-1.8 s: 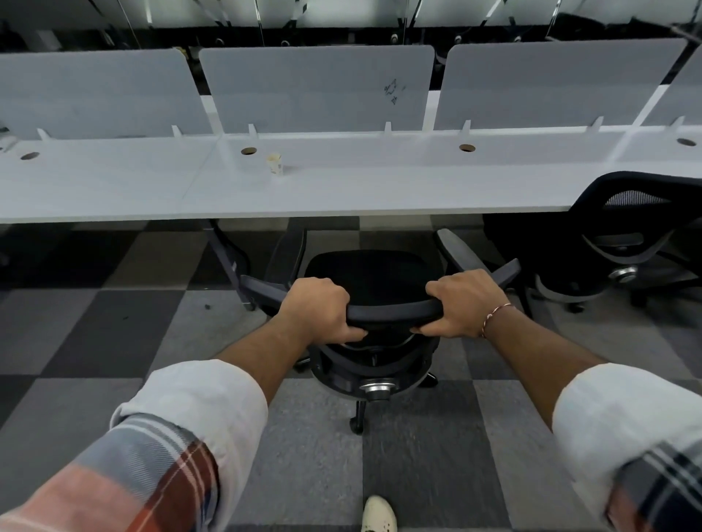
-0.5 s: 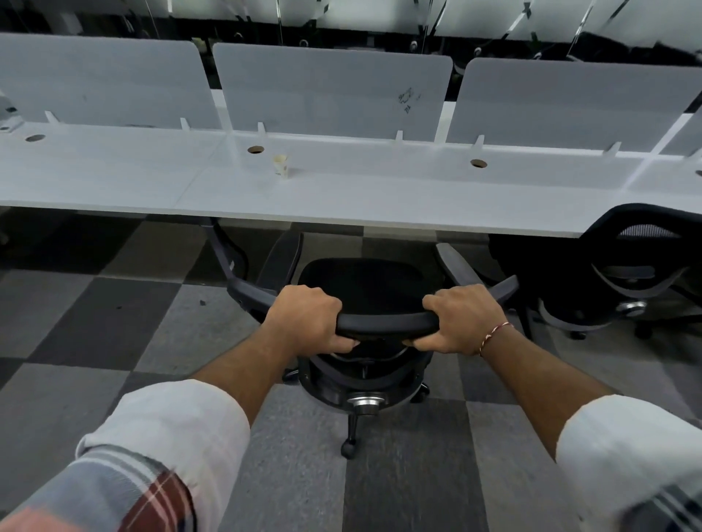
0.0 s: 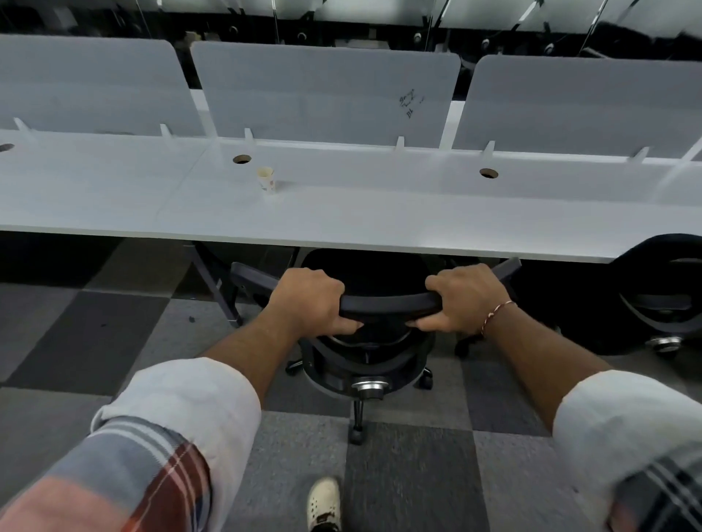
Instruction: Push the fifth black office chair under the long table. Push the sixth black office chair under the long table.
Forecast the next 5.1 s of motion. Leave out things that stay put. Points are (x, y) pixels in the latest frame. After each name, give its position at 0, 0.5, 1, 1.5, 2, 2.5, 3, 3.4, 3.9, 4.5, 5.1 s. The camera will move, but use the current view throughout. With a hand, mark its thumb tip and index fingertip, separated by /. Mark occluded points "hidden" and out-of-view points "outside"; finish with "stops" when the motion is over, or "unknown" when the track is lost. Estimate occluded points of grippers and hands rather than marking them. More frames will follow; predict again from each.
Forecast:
black mesh-back office chair: (370, 318) (374, 292) (377, 289) (372, 278) (372, 278) (372, 278) (372, 278) hidden hidden hidden hidden
left hand: (360, 320)/(325, 306) (367, 243)/(341, 230) (370, 254)/(343, 235) (359, 352)/(350, 295) (292, 495)/(273, 413) outside/(76, 486) outside outside outside outside unknown
right hand: (410, 324)/(437, 297) (405, 244)/(433, 227) (403, 254)/(435, 234) (369, 345)/(402, 291) (310, 477)/(341, 400) outside/(157, 446) outside outside outside outside unknown

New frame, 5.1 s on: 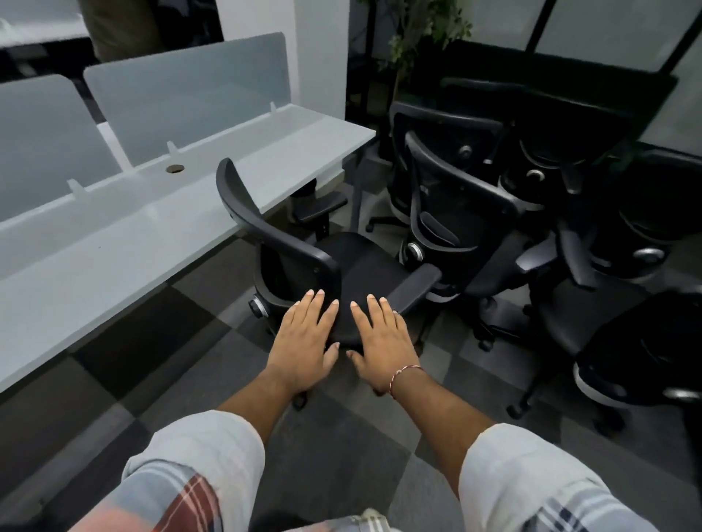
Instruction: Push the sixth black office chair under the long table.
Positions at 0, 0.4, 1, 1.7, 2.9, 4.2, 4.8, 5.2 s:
black mesh-back office chair: (324, 280) (324, 280) (325, 283) (327, 290) (319, 367) outside outside outside
left hand: (333, 351)/(329, 305) (284, 275)/(292, 237) (254, 238)/(254, 224) (266, 258)/(259, 241) (334, 433)/(301, 422) outside unknown
right hand: (348, 348)/(356, 299) (301, 276)/(308, 237) (259, 238)/(271, 229) (278, 261)/(288, 250) (370, 424)/(374, 400) outside unknown

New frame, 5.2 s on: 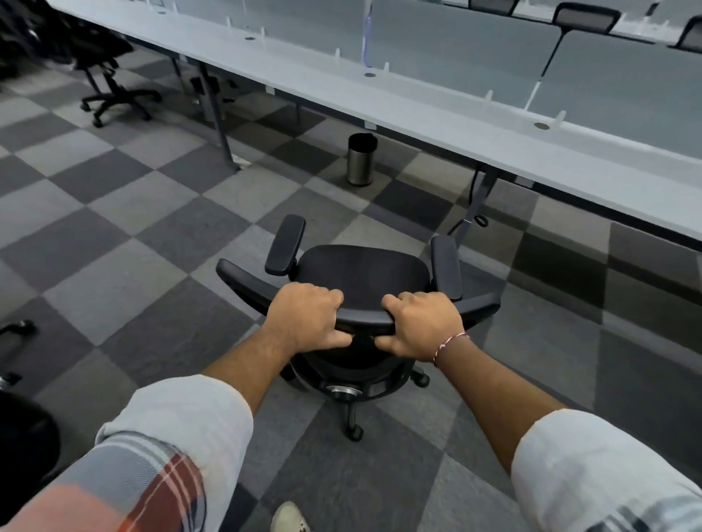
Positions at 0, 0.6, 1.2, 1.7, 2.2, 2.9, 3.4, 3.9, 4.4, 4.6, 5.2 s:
black mesh-back office chair: (356, 318) (259, 249) (214, 171) (181, 132) (142, 96) (112, 60) (89, 43) (58, 29) (41, 18) (36, 14) (16, 10)
left hand: (348, 332)/(325, 314) (255, 257)/(232, 241) (214, 176)/(194, 166) (181, 136)/(160, 129) (141, 100)/(123, 93) (113, 62)/(97, 57) (92, 44)/(75, 39) (64, 28)/(50, 24) (46, 19)/(32, 13) (40, 15)/(26, 10) (18, 12)/(6, 7)
right hand: (375, 336)/(391, 311) (278, 265)/(295, 246) (235, 181)/(246, 166) (198, 141)/(207, 126) (157, 106)/(164, 92) (128, 67)/(132, 54) (104, 45)/(109, 37) (81, 36)/(83, 25) (57, 22)/(62, 13) (51, 18)/(56, 10) (24, 13)/(36, 10)

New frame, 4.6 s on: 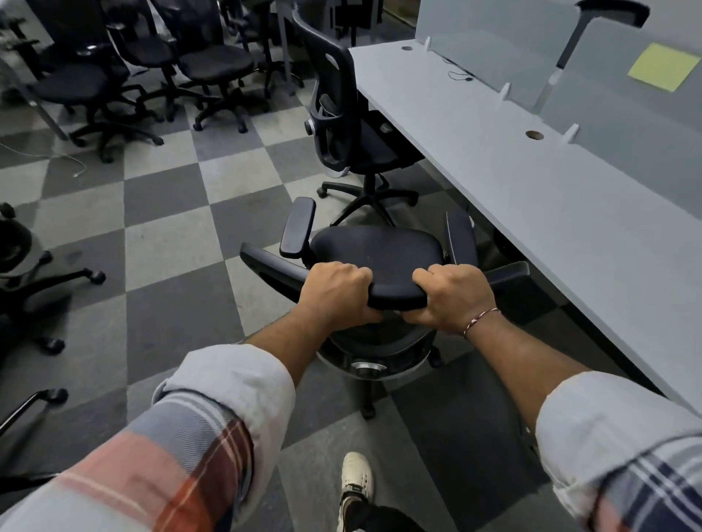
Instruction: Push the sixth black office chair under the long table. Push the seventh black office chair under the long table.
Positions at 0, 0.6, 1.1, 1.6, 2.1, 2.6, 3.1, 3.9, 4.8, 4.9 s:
black mesh-back office chair: (375, 298) (372, 288) (364, 309) (341, 333) (331, 348) (336, 346) (377, 320) (443, 288) (473, 282) (473, 283)
left hand: (385, 308)/(359, 289) (332, 271)/(313, 252) (257, 292)/(249, 265) (169, 337)/(163, 306) (112, 345)/(125, 316) (134, 313)/(142, 289) (233, 260)/(241, 241) (384, 200)/(386, 184) (456, 168)/(458, 152) (457, 167)/(460, 151)
right hand: (405, 306)/(431, 290) (346, 276)/(376, 265) (270, 314)/(297, 302) (181, 364)/(206, 357) (132, 381)/(151, 378) (147, 352)/(166, 350) (243, 290)/(265, 287) (395, 210)/(422, 210) (465, 181)/(493, 180) (466, 180)/(496, 176)

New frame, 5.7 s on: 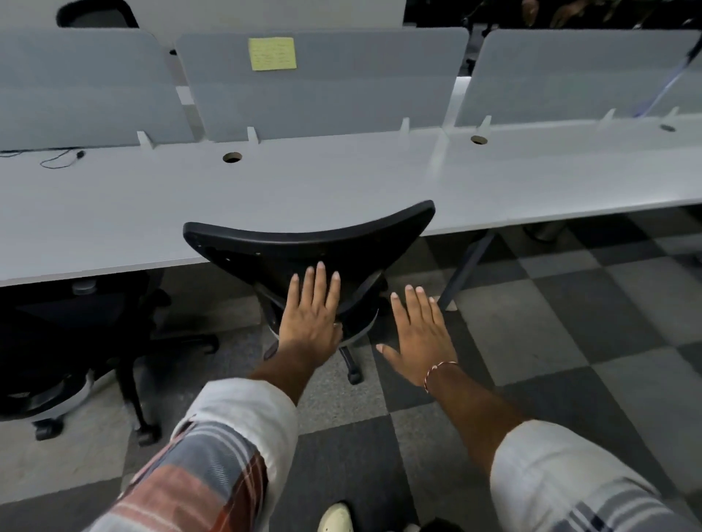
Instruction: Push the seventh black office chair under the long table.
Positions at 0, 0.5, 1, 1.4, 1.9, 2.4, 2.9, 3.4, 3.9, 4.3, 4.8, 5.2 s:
left hand: (345, 318)/(333, 270) (456, 394)/(456, 347) (616, 427)/(614, 379) outside/(686, 404) outside outside outside outside outside outside outside outside
right hand: (379, 342)/(396, 290) (473, 401)/(499, 357) (639, 430)/(654, 400) outside outside outside outside outside outside outside outside outside

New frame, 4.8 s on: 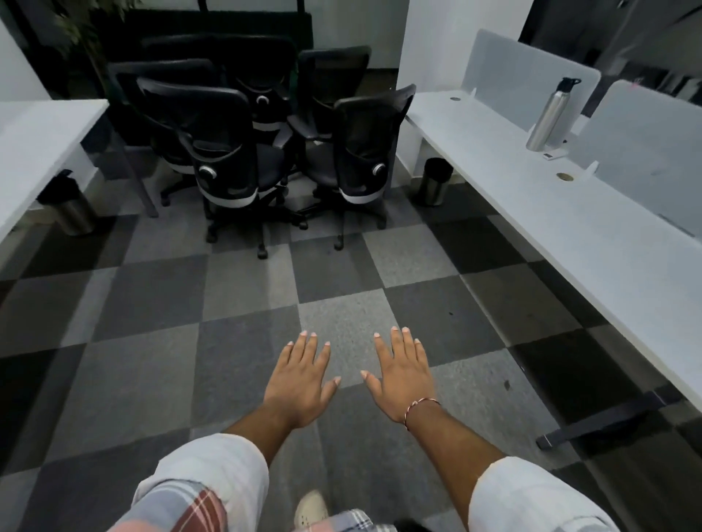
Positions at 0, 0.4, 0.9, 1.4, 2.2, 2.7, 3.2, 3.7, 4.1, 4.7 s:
black mesh-back office chair: (356, 151) (356, 151) (356, 151) (356, 151) (356, 151) (354, 157) (355, 160) (354, 168) (359, 180) (362, 195)
left hand: (339, 375)/(323, 347) (372, 288)/(361, 266) (406, 205)/(394, 193) (395, 150)/(387, 141) (391, 105)/(386, 95) (383, 104)/(374, 102) (372, 112)/(371, 108) (362, 121)/(360, 119) (351, 131)/(348, 130) (364, 150)/(361, 151)
right hand: (365, 366)/(380, 328) (386, 282)/(398, 257) (407, 209)/(413, 187) (394, 148)/(401, 130) (392, 105)/(389, 87) (392, 105)/(390, 99) (390, 110)/(391, 104) (381, 120)/(383, 115) (368, 129)/(369, 126) (382, 146)/(383, 142)

